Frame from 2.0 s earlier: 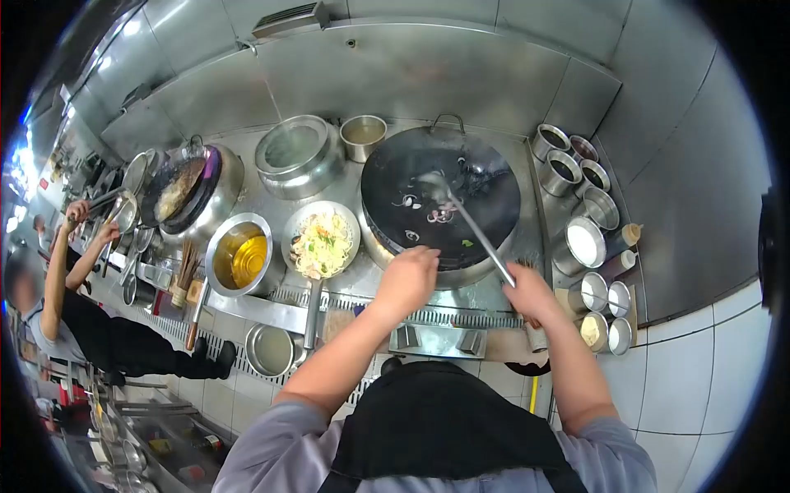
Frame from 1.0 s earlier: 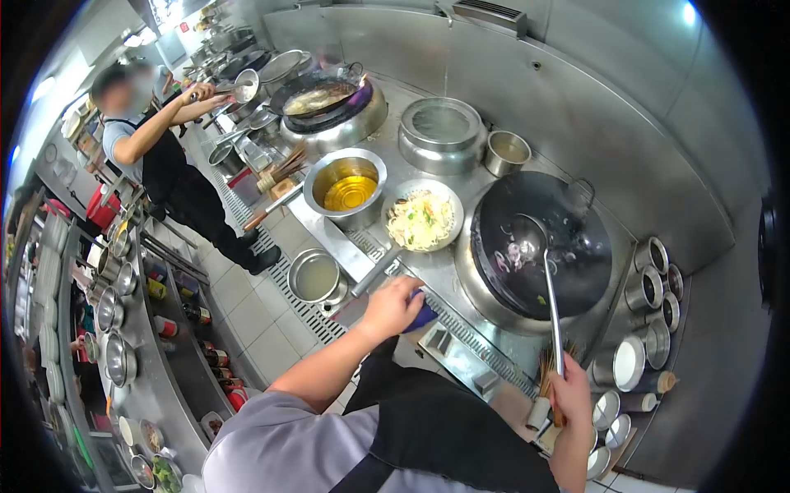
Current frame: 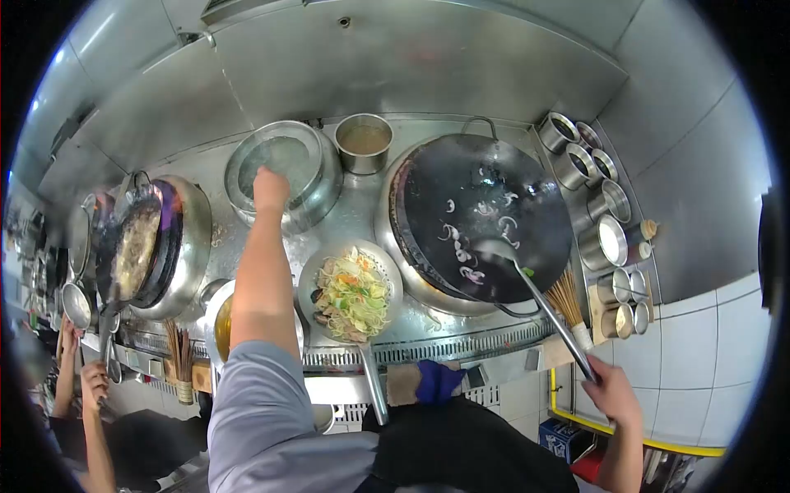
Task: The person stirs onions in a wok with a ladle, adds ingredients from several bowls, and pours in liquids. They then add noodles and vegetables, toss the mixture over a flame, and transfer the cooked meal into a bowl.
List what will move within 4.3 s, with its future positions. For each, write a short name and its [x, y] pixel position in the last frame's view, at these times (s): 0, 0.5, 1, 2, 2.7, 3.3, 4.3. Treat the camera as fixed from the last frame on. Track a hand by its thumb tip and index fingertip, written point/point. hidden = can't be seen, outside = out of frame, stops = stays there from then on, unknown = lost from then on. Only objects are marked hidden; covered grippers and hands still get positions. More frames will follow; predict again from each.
long steel ladle with wooden grip: [541, 299] [544, 277] [566, 247] [586, 335] outside [345, 443] outside
left hand: [276, 174]/[275, 173] [364, 327]/[348, 318] outside outside outside outside outside
right hand: [588, 384]/[587, 354] [578, 331]/[571, 307] [576, 289]/[574, 270] [592, 379]/[593, 354] outside [366, 452]/[366, 450] outside

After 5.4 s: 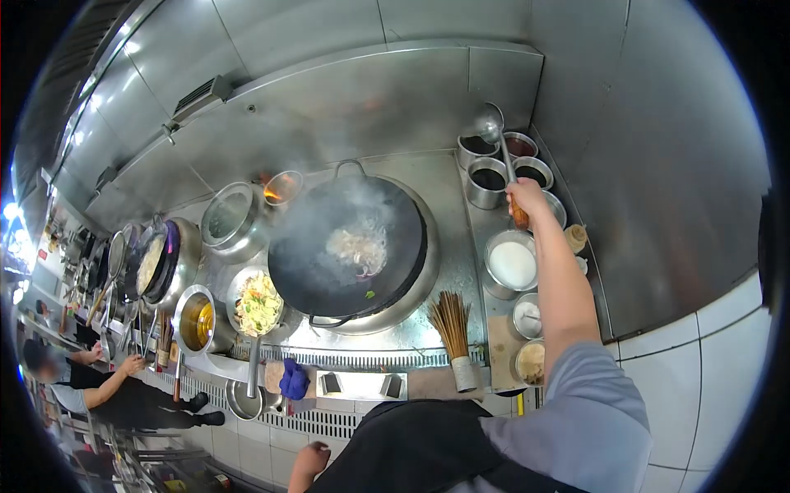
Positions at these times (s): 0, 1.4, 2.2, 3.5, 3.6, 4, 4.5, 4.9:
long steel ladle with wooden grip: [506, 160] [405, 243] [505, 201] [496, 206] [474, 216] [404, 237] [400, 248] [544, 201]
left hand: [328, 450]/[325, 446] [318, 414]/[314, 413] [333, 394]/[333, 386] [334, 399]/[333, 390] stops
right hand: [507, 188]/[508, 191] [429, 292]/[427, 278] [506, 243]/[504, 243] [510, 250]/[511, 254] [498, 266]/[496, 266] [440, 291]/[433, 285] [428, 298]/[425, 290] [535, 232]/[534, 237]

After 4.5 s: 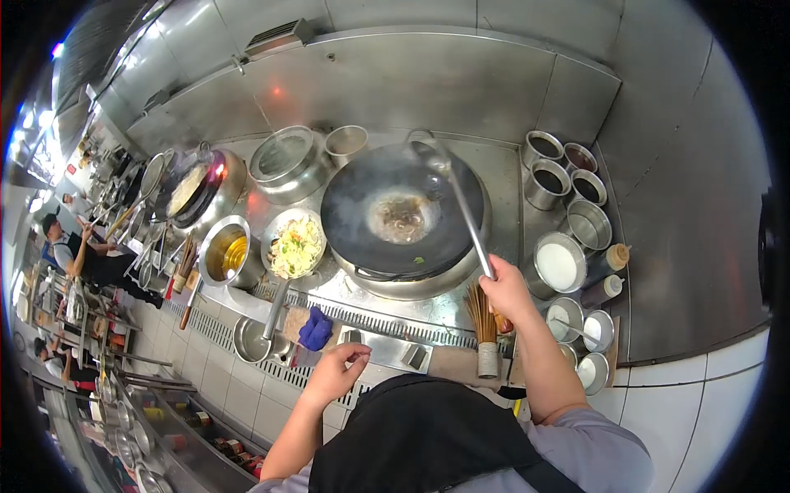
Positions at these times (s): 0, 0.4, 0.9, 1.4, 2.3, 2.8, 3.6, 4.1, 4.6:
long steel ladle with wooden grip: [467, 219] [602, 213] [606, 215] [602, 212] [428, 229] [419, 313] [468, 364] [486, 361] [474, 373]
small steel seasoning spoon: [574, 328] [574, 328] [574, 328] [574, 328] [574, 328] [575, 323] [580, 331] [594, 366] [573, 371]
left hand: [366, 357]/[368, 349] [367, 357]/[369, 350] [376, 355]/[377, 348] [380, 355]/[380, 347] [399, 286]/[392, 276] [361, 340]/[355, 331] [423, 381]/[419, 371] [449, 373]/[443, 364] [431, 384]/[426, 374]
right hand: [483, 274]/[481, 265] [587, 239]/[585, 244] [598, 234]/[596, 239] [603, 245]/[600, 248] [490, 349]/[502, 340] [582, 323]/[581, 323] [588, 331]/[581, 330] [598, 365]/[592, 364] [584, 371]/[575, 371]

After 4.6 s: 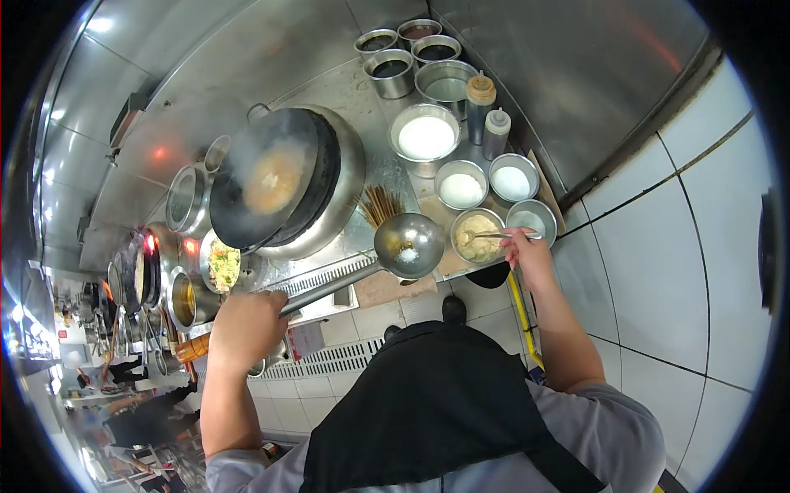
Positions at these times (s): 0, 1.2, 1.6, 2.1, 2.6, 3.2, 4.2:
long steel ladle with wooden grip: [327, 290] [338, 289] [348, 290] [319, 224] [289, 190] [263, 214] [358, 195]
small steel seasoning spoon: [491, 235] [547, 237] [532, 228] [497, 241] stops
squeeze bottle with tan cap: [479, 107] [479, 107] [479, 107] [479, 107] [479, 107] [479, 107] [437, 40]
left hand: [283, 318]/[274, 310] [292, 320]/[284, 309] [305, 318]/[295, 310] [306, 280]/[298, 270] [256, 271]/[253, 261] [252, 253]/[256, 242] [439, 45]/[419, 17]
right hand: [513, 229]/[505, 233] [566, 235]/[556, 236] [554, 225]/[543, 224] [450, 231]/[456, 208] [321, 228]/[318, 201] [282, 221]/[285, 223] [394, 223]/[382, 198]

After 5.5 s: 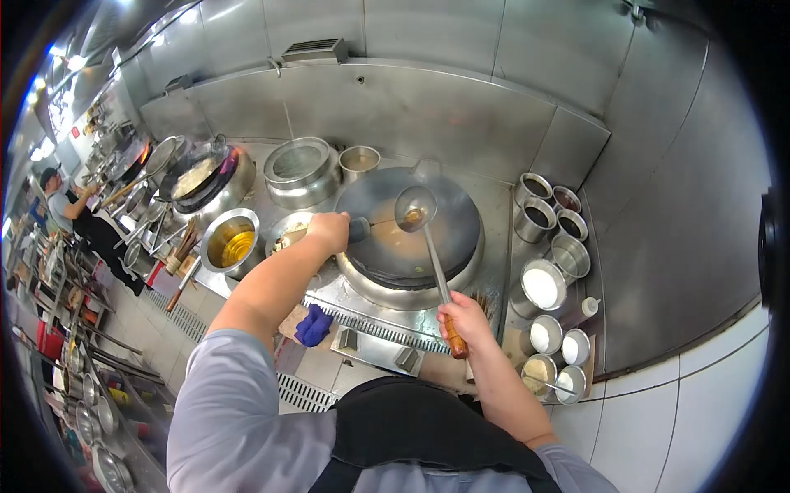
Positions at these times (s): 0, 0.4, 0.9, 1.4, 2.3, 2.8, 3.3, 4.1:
long steel ladle with wooden grip: [436, 265] [441, 255] [460, 276] [489, 250] [456, 240] [434, 264] [458, 276] [431, 263]
perforated steel strainer: [290, 234] [290, 234] [290, 234] [290, 234] [290, 234] [297, 252] [289, 234] [367, 194]
noodles and vegetables: [288, 240] [288, 240] [288, 240] [288, 240] [288, 240] [300, 248] [292, 230] [405, 231]
squeeze bottle with tan cap: [346, 230] [341, 224] [471, 209] [611, 263] [587, 283] stops
left hand: [341, 243]/[340, 223] [338, 241]/[333, 221] [494, 219]/[473, 189] [617, 274]/[613, 248] [424, 280]/[425, 274] [275, 304]/[281, 315] [275, 296]/[272, 296] [323, 259]/[314, 250]
right hand: [440, 305]/[439, 302] [444, 287]/[442, 284] [473, 302]/[468, 286] [515, 345]/[512, 321] [465, 276]/[468, 266] [436, 302]/[434, 288] [468, 342]/[476, 315] [433, 301]/[433, 298]

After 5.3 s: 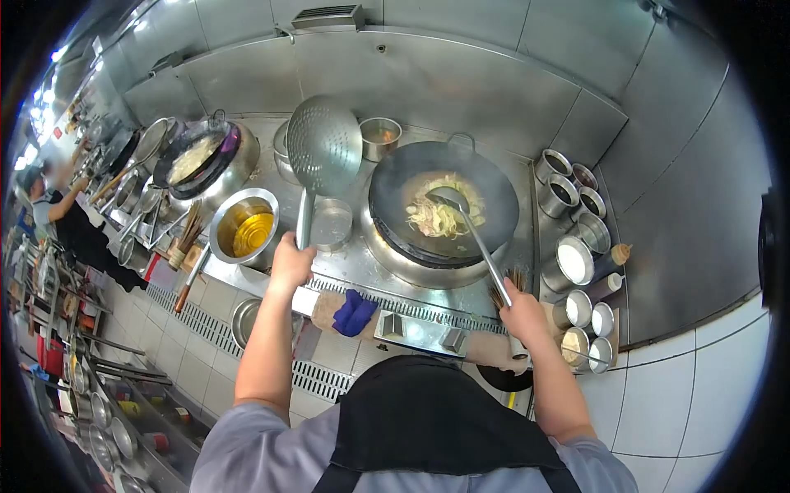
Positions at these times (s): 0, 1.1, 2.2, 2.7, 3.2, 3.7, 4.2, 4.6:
long steel ladle with wooden grip: [483, 249] [473, 241] [528, 238] [550, 300] [534, 323] hidden hidden hidden
blue cloth: [354, 313] [354, 313] [361, 318] [378, 393] [392, 420] outside outside outside
perforated steel strainer: [322, 158] [320, 225] stops
left hand: [310, 248]/[300, 237] [304, 284]/[294, 272] [339, 302]/[346, 296] [369, 392]/[380, 368] [398, 419]/[402, 406] outside/[316, 482] outside outside
right hand: [512, 310]/[510, 280] [494, 294]/[494, 271] [551, 298]/[541, 274] [542, 355]/[550, 334] [522, 371]/[524, 345] [439, 342]/[425, 320] [298, 472]/[279, 461] [309, 458]/[294, 443]

